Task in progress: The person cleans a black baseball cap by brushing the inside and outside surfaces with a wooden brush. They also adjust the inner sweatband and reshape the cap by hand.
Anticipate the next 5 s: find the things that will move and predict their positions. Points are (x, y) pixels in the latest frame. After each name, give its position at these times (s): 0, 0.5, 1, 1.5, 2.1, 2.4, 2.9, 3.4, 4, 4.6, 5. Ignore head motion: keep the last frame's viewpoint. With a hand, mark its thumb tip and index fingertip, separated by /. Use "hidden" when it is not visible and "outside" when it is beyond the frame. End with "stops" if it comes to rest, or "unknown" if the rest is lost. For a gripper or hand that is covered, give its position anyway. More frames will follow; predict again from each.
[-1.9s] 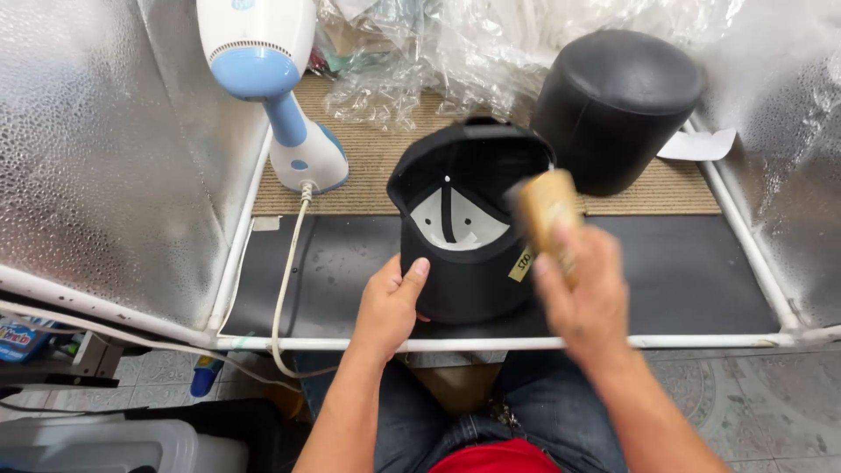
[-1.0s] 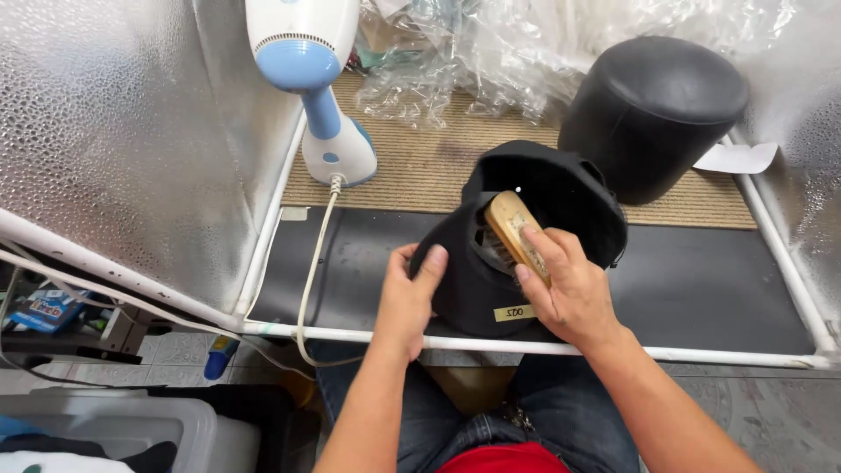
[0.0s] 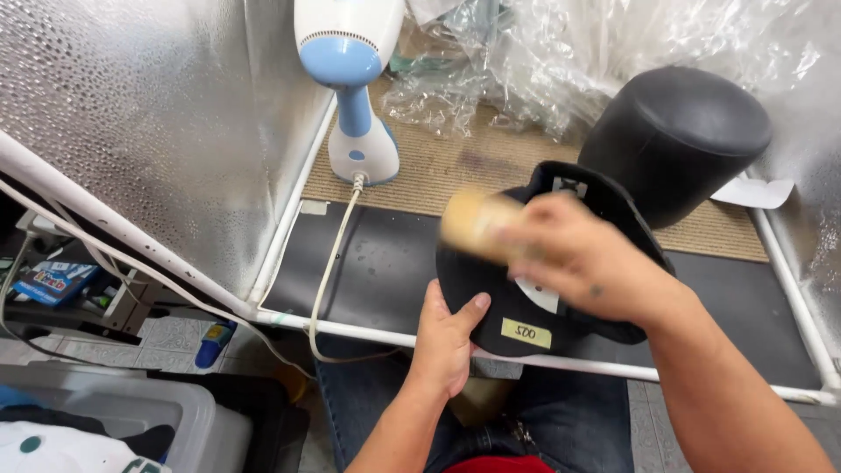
black baseball cap: (552, 263) (558, 253) (546, 261) (544, 259) (552, 252) (546, 253) (535, 265) (539, 234) (509, 245) (533, 240) (543, 244)
wooden brush: (493, 230) (477, 264) (514, 196) (500, 192) (485, 211) (475, 243) (553, 154) (479, 268) (564, 286) (562, 245) (541, 240)
left hand: (484, 294)/(469, 279) (491, 305)/(471, 264) (484, 303)/(473, 285) (484, 299)/(471, 274) (480, 288)/(468, 274) (478, 295)/(466, 282) (477, 299)/(467, 280) (457, 278)/(457, 270) (444, 248)/(442, 239) (478, 277)/(479, 269) (478, 277)/(482, 272)
right hand: (520, 273)/(493, 234) (507, 299)/(477, 272) (532, 236)/(517, 188) (520, 241)/(510, 194) (505, 246)/(491, 211) (491, 274)/(477, 246) (549, 192)/(561, 156) (489, 301)/(480, 281) (582, 293)/(572, 261) (555, 269)/(553, 239) (545, 254)/(545, 235)

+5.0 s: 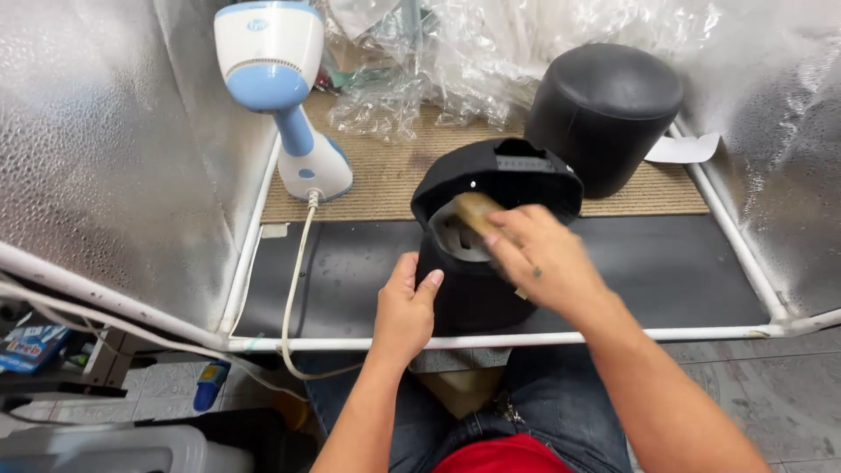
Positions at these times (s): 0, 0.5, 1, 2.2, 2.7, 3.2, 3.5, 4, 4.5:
black baseball cap: (489, 230) (494, 230) (472, 227) (460, 237) (450, 239) (455, 242) (460, 244) (464, 194) (462, 190)
wooden brush: (486, 226) (472, 250) (518, 232) (486, 258) (491, 236) (500, 226) (525, 223) (495, 258) (495, 273)
left hand: (433, 272)/(438, 266) (435, 253)/(433, 239) (419, 273)/(401, 258) (409, 273)/(405, 262) (399, 281)/(394, 266) (409, 279)/(408, 273) (409, 278)/(406, 262) (394, 157)/(376, 132) (417, 169)/(412, 172)
right hand: (490, 239)/(490, 221) (478, 272)/(474, 249) (524, 231)/(522, 216) (494, 295)/(485, 272) (499, 266)/(496, 240) (504, 259)/(500, 231) (528, 253)/(528, 234) (502, 269)/(506, 248) (510, 297)/(501, 262)

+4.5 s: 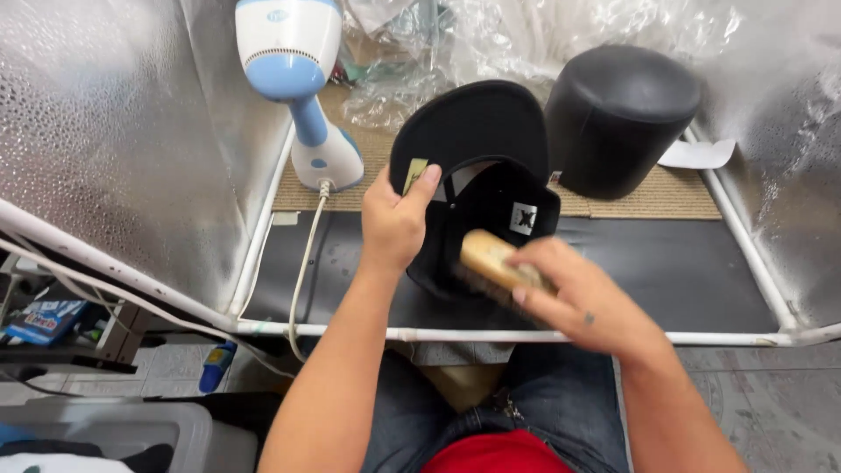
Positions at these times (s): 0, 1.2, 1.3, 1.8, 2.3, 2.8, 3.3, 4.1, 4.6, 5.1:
black baseball cap: (476, 188) (490, 215) (489, 216) (512, 211) (512, 215) (498, 215) (490, 203) (503, 215) (510, 203) (500, 211)
wooden brush: (505, 271) (482, 293) (484, 259) (510, 229) (532, 253) (489, 289) (506, 215) (520, 303) (502, 235) (493, 294)
left hand: (433, 166)/(428, 168) (462, 174)/(464, 172) (466, 176)/(468, 172) (504, 175)/(504, 169) (515, 172)/(516, 156) (490, 161)/(489, 147) (476, 168)/(478, 154) (489, 182)/(493, 170) (494, 176)/(500, 162) (486, 180)/(489, 166)
right hand: (519, 295)/(511, 261) (492, 307)/(479, 288) (498, 282)/(489, 263) (513, 258)/(516, 237) (536, 288)/(539, 266) (508, 308)/(497, 292) (515, 253)/(518, 228) (530, 336)/(523, 308) (506, 261)/(505, 243) (508, 322)/(495, 297)

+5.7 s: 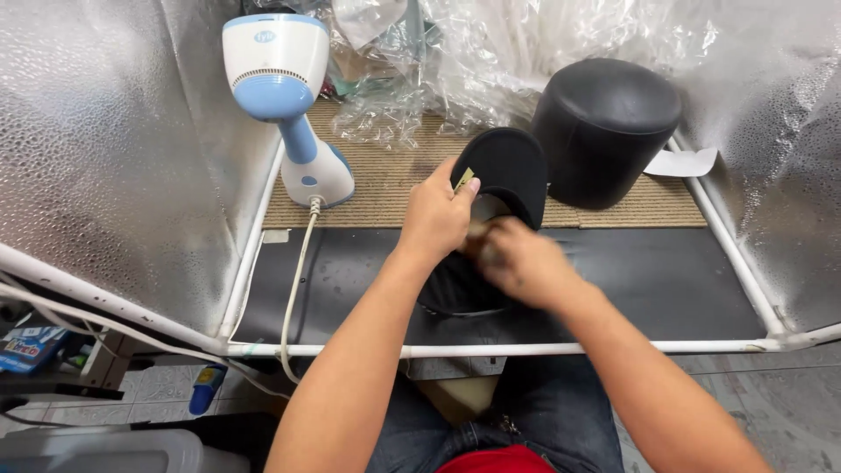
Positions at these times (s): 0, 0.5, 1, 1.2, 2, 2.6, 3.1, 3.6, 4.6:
black baseball cap: (484, 217) (488, 226) (474, 222) (477, 221) (441, 260) (439, 259) (454, 265) (450, 265) (453, 217)
wooden brush: (481, 243) (499, 327) (483, 255) (478, 301) (489, 218) (464, 296) (445, 261) (516, 237) (614, 245)
left hand: (473, 180)/(473, 171) (459, 183)/(459, 177) (452, 187)/(453, 182) (443, 177)/(445, 172) (398, 309)/(396, 295) (400, 329)/(396, 310) (448, 337)/(441, 311) (421, 337)/(415, 319) (443, 298)/(443, 286)
right hand: (485, 271)/(484, 247) (509, 354)/(495, 330) (497, 285)/(491, 259) (489, 322)/(478, 304) (499, 236)/(513, 230) (478, 321)/(471, 302) (459, 263)/(453, 249) (518, 265)/(525, 244) (678, 201)/(692, 184)

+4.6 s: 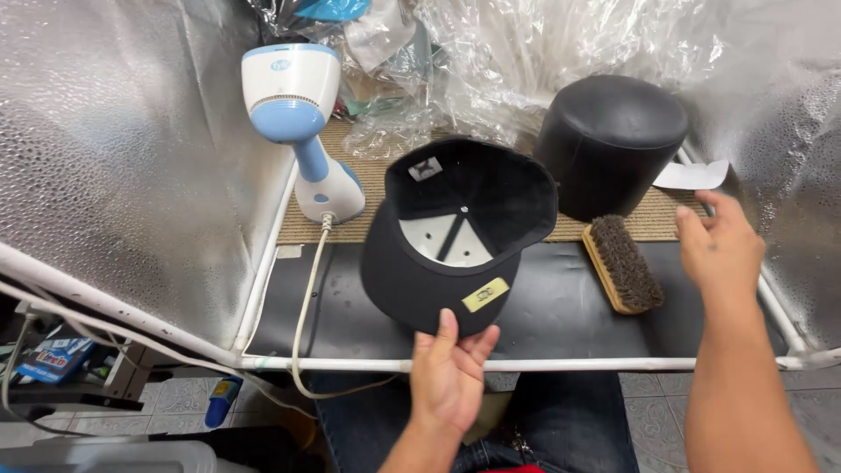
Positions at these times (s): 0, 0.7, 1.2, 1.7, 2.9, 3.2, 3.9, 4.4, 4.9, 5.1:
black baseball cap: (456, 234) (498, 253) (498, 253) (498, 251) (491, 248) (494, 250) (489, 251) (490, 250) (496, 243) (499, 241)
white scalloped paper insert: (690, 175) (599, 222) (507, 270) (496, 253) (511, 241) (517, 242) (522, 235) (526, 233) (527, 222) (527, 216)
left hand: (448, 314)/(447, 301) (504, 345)/(520, 345) (454, 266)/(443, 232) (452, 255)/(465, 232) (453, 232)/(456, 209) (453, 247)/(455, 221) (456, 237)/(453, 238) (459, 235)/(458, 244) (472, 228)/(474, 232) (463, 230)/(465, 234)

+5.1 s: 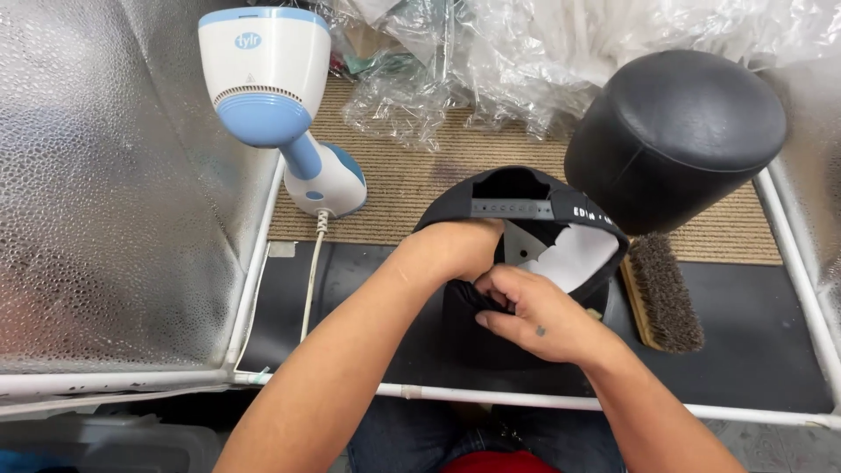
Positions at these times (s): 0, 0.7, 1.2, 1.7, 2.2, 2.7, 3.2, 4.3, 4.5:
black baseball cap: (519, 267) (502, 249) (504, 259) (503, 260) (492, 257) (499, 258) (487, 256) (494, 257) (499, 257)
white scalloped paper insert: (559, 263) (523, 257) (520, 252) (522, 252) (509, 251) (514, 258) (507, 257) (507, 257) (514, 250)
left hand: (478, 244)/(480, 246) (472, 246)/(471, 247) (508, 312)/(483, 283) (507, 286)/(497, 256) (495, 275)/(494, 272) (486, 280)/(483, 281) (513, 288)/(480, 273) (492, 301)/(478, 294) (509, 296)/(512, 274)
right hand: (481, 314)/(483, 299) (546, 270)/(553, 249) (550, 264)/(539, 266) (545, 259)/(555, 260) (540, 272)/(553, 256) (551, 280)/(562, 272) (554, 270)/(549, 271) (570, 264)/(569, 281) (572, 269)/(565, 278)

